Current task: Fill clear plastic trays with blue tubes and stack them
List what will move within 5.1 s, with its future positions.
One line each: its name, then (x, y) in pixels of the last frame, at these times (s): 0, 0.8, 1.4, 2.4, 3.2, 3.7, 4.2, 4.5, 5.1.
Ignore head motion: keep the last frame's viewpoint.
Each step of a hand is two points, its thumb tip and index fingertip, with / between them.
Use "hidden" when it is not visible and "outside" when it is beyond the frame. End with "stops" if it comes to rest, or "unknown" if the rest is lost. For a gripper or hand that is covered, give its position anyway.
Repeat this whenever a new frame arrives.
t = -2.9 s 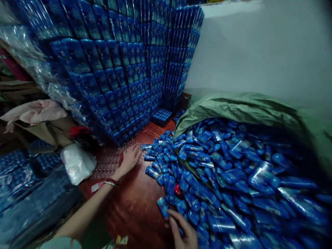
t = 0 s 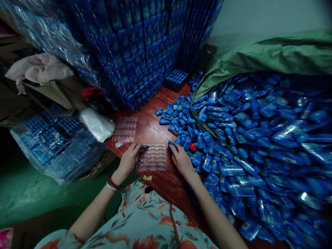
red tube: (192, 147) (192, 147) (192, 147) (192, 147) (192, 147) (192, 147) (193, 148) (206, 165) outside
blue tube: (144, 147) hidden hidden hidden (158, 143) stops
blue tube: (172, 145) (159, 155) hidden (168, 146) stops
blue tube: hidden hidden hidden (187, 142) (166, 152) (166, 149) stops
left hand: (139, 151)/(143, 146) (143, 147)/(149, 148) (150, 149)/(157, 148) (183, 142)/(185, 139) (152, 153)/(160, 150) (155, 153)/(162, 148) (184, 182)/(194, 183) (177, 170)/(181, 168) (183, 194)/(187, 195)
right hand: (175, 153)/(169, 144) (161, 156)/(160, 151) (162, 148)/(159, 147) (190, 146)/(189, 143) (172, 157)/(165, 154) (181, 161)/(174, 149) (194, 151)/(192, 149) (203, 161)/(201, 156) outside

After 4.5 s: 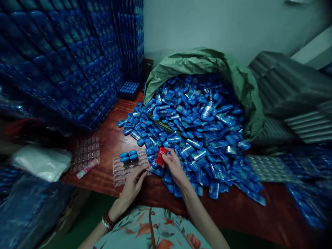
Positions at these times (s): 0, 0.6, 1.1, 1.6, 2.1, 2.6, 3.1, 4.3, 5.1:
red tube: (161, 156) (238, 239) hidden hidden hidden hidden hidden hidden hidden
blue tube: hidden hidden hidden hidden (152, 170) (115, 166) (119, 166) (124, 159) (123, 160)
blue tube: hidden hidden hidden hidden (159, 156) (148, 164) (143, 172) (133, 157) (133, 158)
left hand: (145, 172)/(149, 168) (158, 191)/(162, 190) (181, 219)/(190, 218) (163, 170)/(163, 166) (146, 174)/(151, 164) (116, 167)/(116, 162) (117, 170)/(119, 163) (123, 166)/(129, 160) (146, 146)/(149, 141)
right hand: (162, 154)/(162, 150) (233, 233)/(230, 227) (240, 240)/(237, 244) (270, 220)/(272, 219) (170, 156)/(161, 152) (151, 158)/(150, 155) (145, 166)/(148, 162) (135, 162)/(129, 159) (152, 157)/(150, 151)

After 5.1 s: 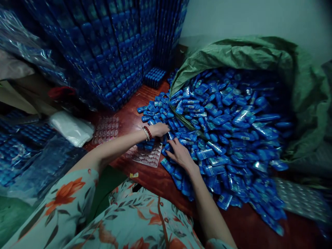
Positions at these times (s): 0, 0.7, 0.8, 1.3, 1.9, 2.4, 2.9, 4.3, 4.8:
blue tube: (169, 135) (129, 149) (135, 150) hidden hidden hidden hidden (143, 145) (143, 145)
blue tube: (166, 149) (149, 150) (148, 150) (151, 145) stops
blue tube: hidden hidden hidden hidden (162, 129) (163, 129) hidden (141, 148) (143, 150)
blue tube: hidden hidden hidden (166, 151) (167, 144) (149, 153) (147, 145) (151, 149) (151, 149)
left hand: (163, 137)/(167, 134) (129, 151)/(131, 148) (132, 153)/(137, 150) (140, 155)/(145, 155) (159, 133)/(158, 130) (158, 131)/(159, 128) unknown
right hand: (168, 150)/(167, 143) (153, 154)/(148, 152) (151, 153)/(146, 153) (173, 154)/(163, 147) (171, 146)/(166, 140) (154, 157)/(150, 150) (149, 155)/(142, 149) (178, 161)/(176, 161) (177, 161)/(169, 157)

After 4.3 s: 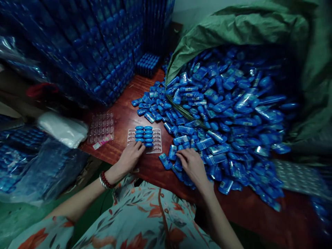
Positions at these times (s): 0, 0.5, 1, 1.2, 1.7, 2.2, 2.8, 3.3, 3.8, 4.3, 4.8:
clear plastic tray: (145, 141) (145, 141) (145, 141) (145, 141) (145, 141) (147, 138) (144, 140) (140, 146) stops
blue tube: (165, 161) (165, 158) (151, 169) (140, 156) (141, 154) (142, 151) (139, 152) (135, 153) stops
blue tube: hidden (175, 148) (165, 150) (151, 151) (149, 153) hidden hidden (145, 154) stops
blue tube: hidden hidden hidden hidden hidden hidden hidden (150, 111) (131, 123) (130, 128) hidden
blue tube: hidden hidden hidden hidden hidden hidden hidden hidden (154, 112) (162, 127) (161, 127)
left hand: (139, 150)/(144, 148) (166, 166)/(170, 159) (149, 171)/(153, 163) (137, 161)/(139, 153) (137, 156)/(141, 152) (138, 154)/(142, 151) (132, 154)/(136, 154) (147, 115)/(151, 115) (131, 122)/(132, 121) (129, 130)/(133, 128) (130, 131)/(134, 132)
right hand: (178, 153)/(176, 153) (178, 153)/(168, 149) (163, 153)/(160, 148) (155, 152)/(152, 149) (151, 154)/(148, 150) (145, 154)/(140, 150) (144, 154)/(139, 149) (175, 139)/(167, 133) (155, 119)/(151, 115) (159, 130)/(158, 123) (161, 128)/(160, 131)

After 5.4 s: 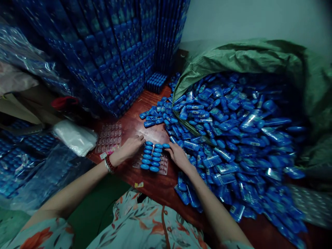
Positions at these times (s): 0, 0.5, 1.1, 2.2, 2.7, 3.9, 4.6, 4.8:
blue tube: hidden hidden (150, 119) (137, 149) stops
blue tube: hidden hidden (159, 121) (165, 154) (165, 154) (168, 151) stops
blue tube: hidden hidden hidden hidden hidden (130, 154) (134, 152) (137, 151)
left hand: (138, 143)/(143, 145) (140, 144)/(143, 147) (151, 125)/(153, 121) (134, 153)/(141, 148) (135, 142)/(140, 137) (127, 157)/(125, 152) (134, 156)/(141, 152) (134, 162)/(142, 153)
right hand: (166, 148)/(166, 149) (166, 150)/(166, 151) (162, 124)/(158, 120) (169, 157)/(163, 153) (165, 155)/(162, 148) (171, 161)/(169, 158) (162, 159)/(158, 158) (175, 162)/(166, 151)

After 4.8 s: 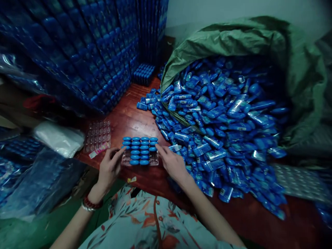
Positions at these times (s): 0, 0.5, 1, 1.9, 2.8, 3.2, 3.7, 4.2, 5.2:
clear plastic tray: (140, 155) (140, 155) (140, 155) (140, 155) (146, 150) stops
blue tube: (126, 147) (132, 142) stops
blue tube: hidden (172, 168) (161, 190) (129, 143) (132, 150) (131, 146) stops
blue tube: hidden (167, 141) (155, 155) (157, 149) stops
blue tube: hidden hidden hidden hidden hidden hidden hidden (175, 177) (152, 170)
blue tube: hidden hidden hidden hidden hidden hidden (192, 162) (177, 153) (170, 155)
left hand: (122, 158)/(130, 149) (169, 176)/(179, 169) (154, 188)/(160, 182) (118, 160)/(124, 153) (131, 158)/(134, 151) (130, 152)/(136, 150) (155, 178)/(164, 174) (169, 178)/(176, 175) (146, 183)/(157, 176)
right hand: (165, 154)/(156, 144) (171, 146)/(166, 142) (161, 158)/(155, 154) (168, 154)/(162, 145) (162, 162)/(154, 160) (162, 162)/(154, 160) (191, 160)/(189, 160) (175, 156)/(176, 150) (173, 154)/(173, 149)

